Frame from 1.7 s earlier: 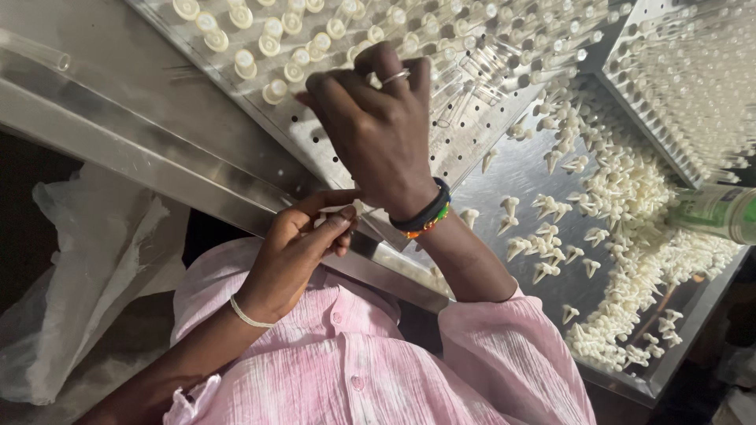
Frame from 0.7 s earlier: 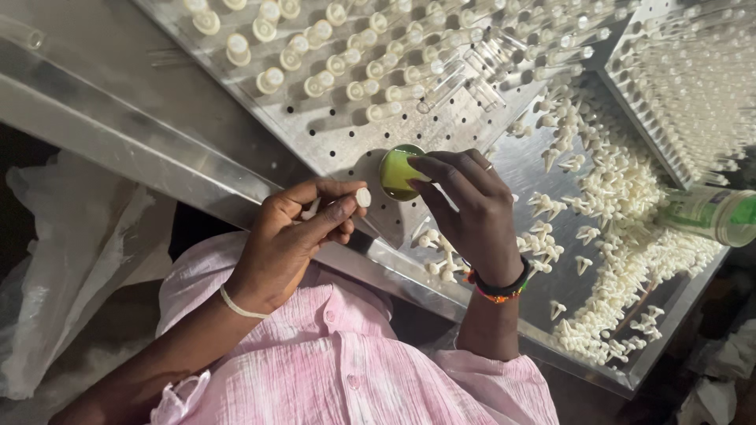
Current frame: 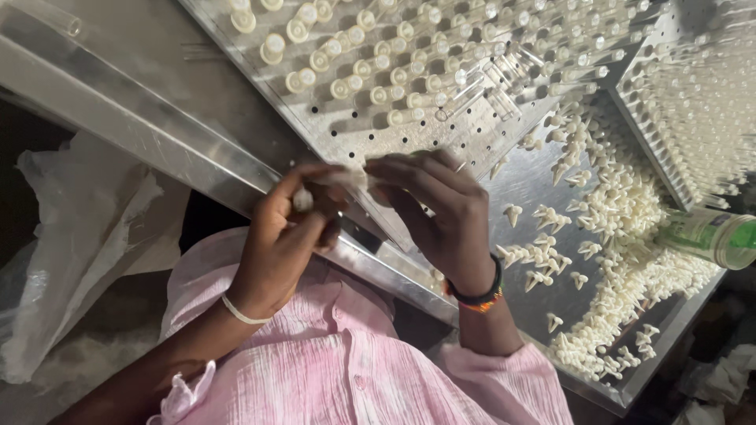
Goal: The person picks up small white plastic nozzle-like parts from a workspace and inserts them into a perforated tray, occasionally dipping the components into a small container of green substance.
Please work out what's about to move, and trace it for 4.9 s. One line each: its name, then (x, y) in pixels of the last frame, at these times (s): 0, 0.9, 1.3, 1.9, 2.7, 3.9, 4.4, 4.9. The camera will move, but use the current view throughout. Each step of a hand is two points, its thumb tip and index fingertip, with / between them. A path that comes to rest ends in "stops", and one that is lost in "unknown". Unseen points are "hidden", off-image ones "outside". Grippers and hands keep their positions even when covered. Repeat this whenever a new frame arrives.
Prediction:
white plastic nozzle: (354, 178) (314, 115) stops
clear tube: (373, 178) (323, 117) stops
white plastic nozzle: (302, 199) (332, 186) (370, 201) (365, 206) (359, 123) stops
clear tube: hidden hidden (427, 182) (394, 207) (368, 121) stops
white plastic nozzle: hidden hidden hidden hidden (312, 197) (367, 213) (351, 152) (343, 132)
clear tube: hidden hidden hidden hidden hidden (391, 216) (360, 154) (347, 138)
left hand: (335, 207)/(341, 177) (325, 194)/(347, 187) (352, 211)/(364, 192) (349, 217)/(359, 200) (320, 206)/(342, 192) (347, 221)/(358, 207) (334, 223)/(344, 215) (453, 259)/(475, 229)
right hand: (383, 190)/(375, 168) (454, 135)/(467, 116) (424, 197)/(425, 177) (391, 210)/(387, 189) (446, 124)/(451, 100) (387, 223)/(384, 202) (364, 172)/(351, 148) (546, 149)/(553, 139)

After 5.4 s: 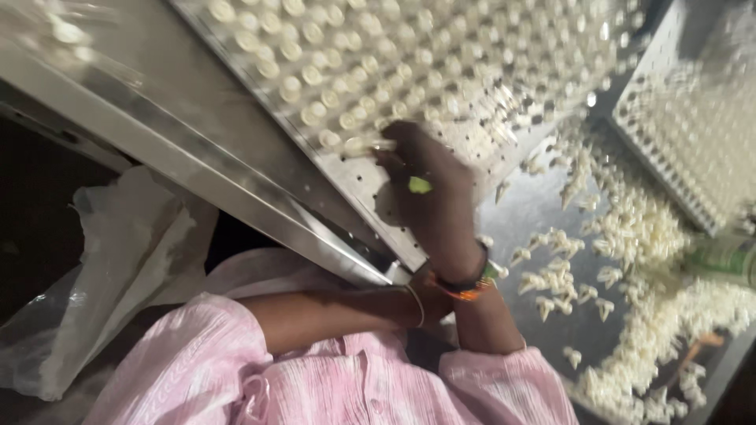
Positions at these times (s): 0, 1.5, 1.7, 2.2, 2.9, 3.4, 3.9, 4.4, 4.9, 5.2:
white plastic nozzle: (352, 148) (381, 229) (378, 224) (351, 192) hidden hidden hidden hidden hidden hidden
clear tube: (374, 146) (402, 223) (401, 218) (441, 209) (492, 197) (437, 197) (406, 227) (383, 176) (351, 161) (333, 153)
white plastic nozzle: hidden hidden hidden hidden hidden (349, 236) (386, 233) (370, 177) (344, 163) (329, 155)
white plastic nozzle: hidden hidden hidden hidden hidden (287, 247) (317, 241) (313, 230) (345, 237) (355, 241)
left hand: (467, 311)/(481, 296) (359, 237)/(365, 261) (351, 222)/(365, 251) (327, 202)/(343, 222) outside (346, 233)/(362, 221) (357, 229)/(376, 220) (330, 216)/(342, 210) (347, 233)/(356, 221) (356, 238)/(366, 240)
right hand: (386, 164)/(382, 126) (427, 217)/(410, 215) (426, 207)/(407, 208) (451, 184)/(435, 179) (521, 201)/(510, 187) (436, 208)/(443, 191) (422, 226)/(430, 218) (384, 188)/(380, 171) (334, 172)/(332, 142) (435, 108)/(446, 87)

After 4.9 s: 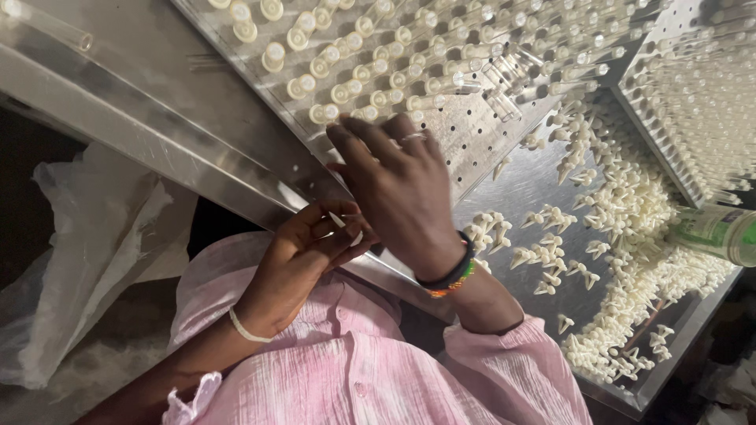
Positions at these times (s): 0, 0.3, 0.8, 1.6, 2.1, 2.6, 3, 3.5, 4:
clear tube: (355, 149) (335, 138) stops
white plastic nozzle: (345, 147) (329, 137) stops
white plastic nozzle: (344, 227) (354, 231) (373, 215) (416, 163) (393, 151) (370, 140) stops
clear tube: hidden hidden (429, 184) (433, 168) (407, 153) (382, 139) stops
white plastic nozzle: hidden hidden hidden hidden hidden (435, 292) (386, 210) (398, 213) (389, 170)
clear tube: hidden hidden hidden hidden hidden (523, 112) (466, 185) (420, 213) (404, 173)
left hand: (350, 230)/(359, 215) (359, 236)/(369, 236) (359, 222)/(373, 213) (403, 272)/(412, 232) (474, 284)/(486, 274) (431, 304)/(428, 299) (370, 215)/(378, 206) (375, 217)/(387, 205) (321, 211)/(316, 175)
right hand: (337, 164)/(336, 129) (454, 91)/(470, 68) (430, 200)/(437, 183) (445, 191)/(445, 169) (411, 171)/(395, 141) (513, 115)/(529, 98) (454, 191)/(474, 166) (423, 222)/(435, 207) (401, 188)/(399, 168)

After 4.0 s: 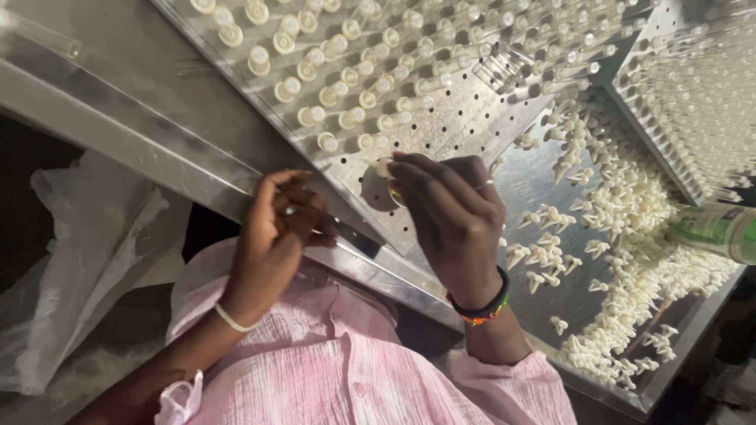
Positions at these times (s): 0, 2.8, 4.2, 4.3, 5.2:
small round tin with green sponge: (416, 178) (416, 178) (416, 178) (416, 178) (426, 150)
right hand: (397, 186)/(393, 166) (390, 295)/(399, 285) (523, 127)/(558, 114) (434, 133)/(507, 80) (403, 145)/(467, 114)

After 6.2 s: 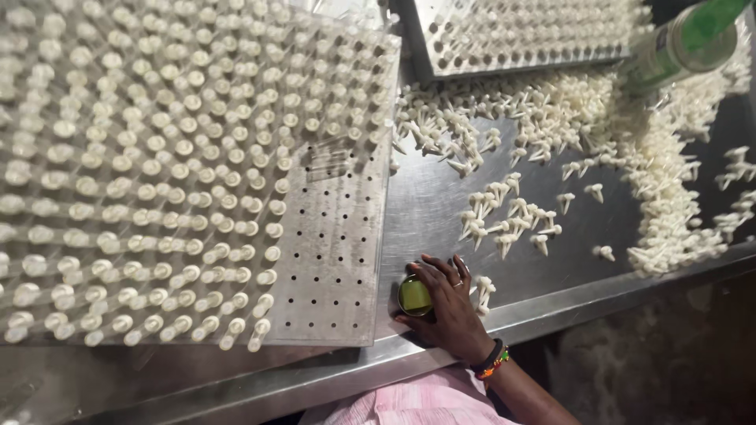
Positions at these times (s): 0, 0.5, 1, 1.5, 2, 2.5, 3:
small round tin with green sponge: (415, 295) (414, 333) stops
bunch of clear tubes: hidden hidden (463, 256) (450, 271) stops
right hand: (397, 319)/(413, 263) (432, 277)/(461, 233) (473, 208)/(488, 181) (488, 198)/(499, 181) (487, 191)/(494, 179) (501, 195)/(503, 186) (345, 181)/(328, 160)

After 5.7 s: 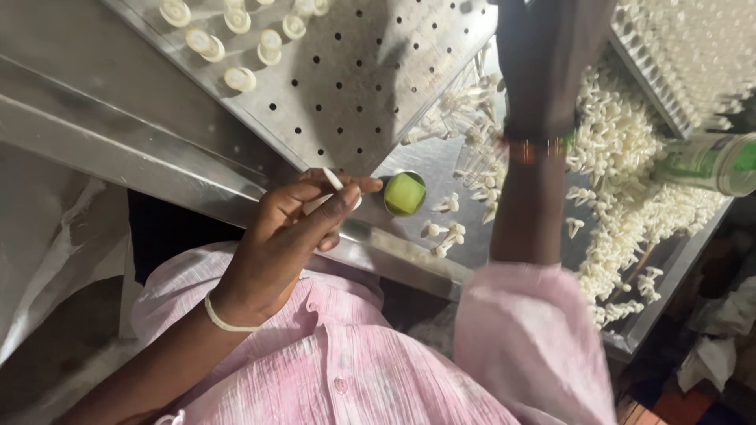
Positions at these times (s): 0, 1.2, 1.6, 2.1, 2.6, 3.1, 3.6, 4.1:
white plastic nozzle: (341, 188) (389, 205) (388, 203) (379, 181) hidden hidden hidden hidden
clear tube: hidden (409, 205) (409, 206) (414, 186) hidden hidden hidden hidden
white plastic nozzle: hidden (324, 215) (322, 207) (319, 201) (339, 179) (365, 186) (384, 201) (386, 165)
clear tube: hidden hidden hidden hidden hidden (450, 175) (424, 193) (413, 168)
left hand: (348, 193)/(360, 203) (369, 214)/(380, 200) (366, 212)/(380, 201) (366, 200)/(375, 179) (346, 199)/(359, 173) (361, 198)/(383, 175) (365, 210)/(380, 198) (371, 206)/(375, 174)
right hand: (531, 18)/(532, 16) (408, 216)/(425, 202) (408, 220)/(422, 206) (420, 184)/(433, 182) (516, 12)/outside (437, 183)/(449, 167) (428, 207)/(443, 190) (440, 159)/(435, 143)

